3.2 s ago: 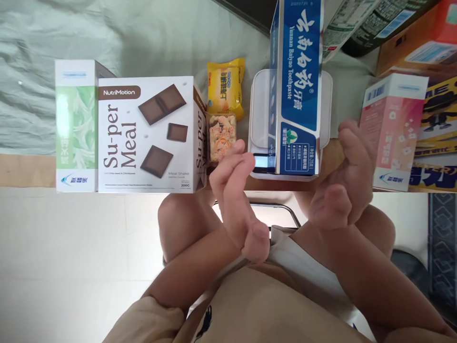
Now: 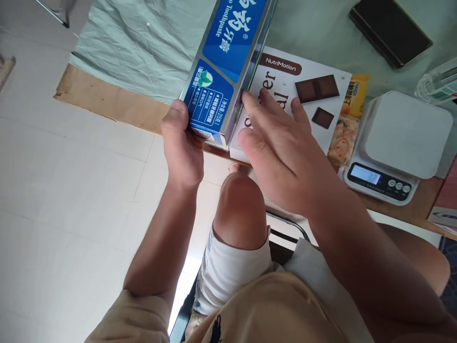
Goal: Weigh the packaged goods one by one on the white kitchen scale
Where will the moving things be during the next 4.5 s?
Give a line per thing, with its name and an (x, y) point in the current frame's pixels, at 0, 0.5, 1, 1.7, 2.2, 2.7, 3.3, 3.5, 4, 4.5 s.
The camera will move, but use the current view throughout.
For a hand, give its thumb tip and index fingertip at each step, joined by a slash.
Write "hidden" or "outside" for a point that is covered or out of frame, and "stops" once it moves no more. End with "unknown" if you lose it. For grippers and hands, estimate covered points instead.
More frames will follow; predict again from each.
blue toothpaste box: (230, 57) (222, 42) stops
small pink and white floral box: (448, 200) (448, 200) (448, 200) (440, 189) outside (451, 119) stops

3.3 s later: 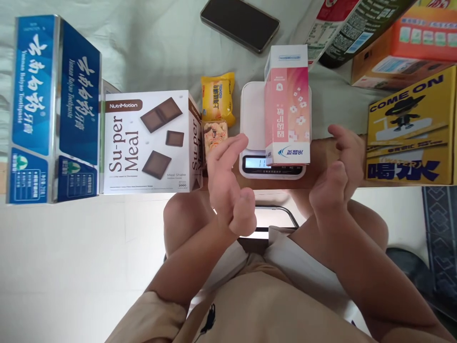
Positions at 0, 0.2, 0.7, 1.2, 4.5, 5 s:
small pink and white floral box: (288, 105) (288, 105) (288, 105) (288, 105) (157, 89) (162, 82)
left hand: (241, 200)/(245, 143) (244, 195)/(243, 138) (277, 202)/(275, 142) (294, 190)/(271, 132) unknown
right hand: (337, 166)/(332, 128) (340, 163)/(334, 126) (334, 165)/(331, 127) (318, 163)/(320, 125) (168, 83)/(151, 76) (136, 16)/(115, 7)

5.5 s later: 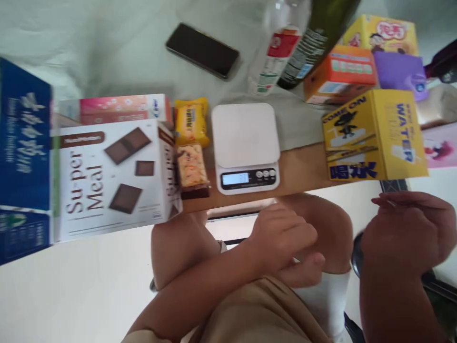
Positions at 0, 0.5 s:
yellow WATER box: (375, 135) (395, 130)
left hand: (326, 264)/(301, 252) (388, 196)/(360, 146)
right hand: (400, 208)/(397, 200) (399, 181)/(424, 151)

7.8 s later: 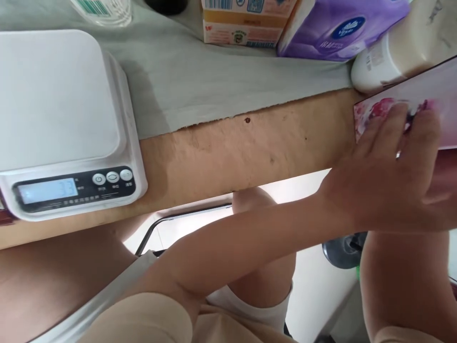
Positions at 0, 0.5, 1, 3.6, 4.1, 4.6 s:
clear plastic bottle with green top: (102, 11) (102, 11) (102, 11) (102, 11) (102, 11) outside

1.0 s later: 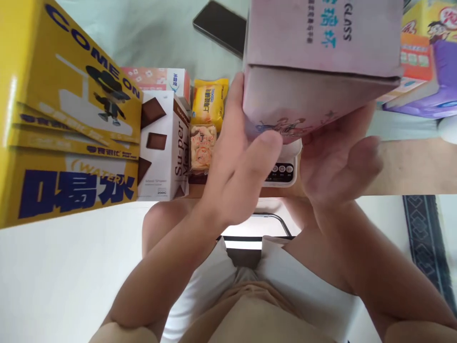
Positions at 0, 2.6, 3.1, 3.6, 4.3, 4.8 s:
large pale pink glass-cup box: (318, 62) hidden outside stops
clear plastic bottle with green top: (291, 64) (291, 64) (291, 64) (325, 5) (318, 2) (341, 34)

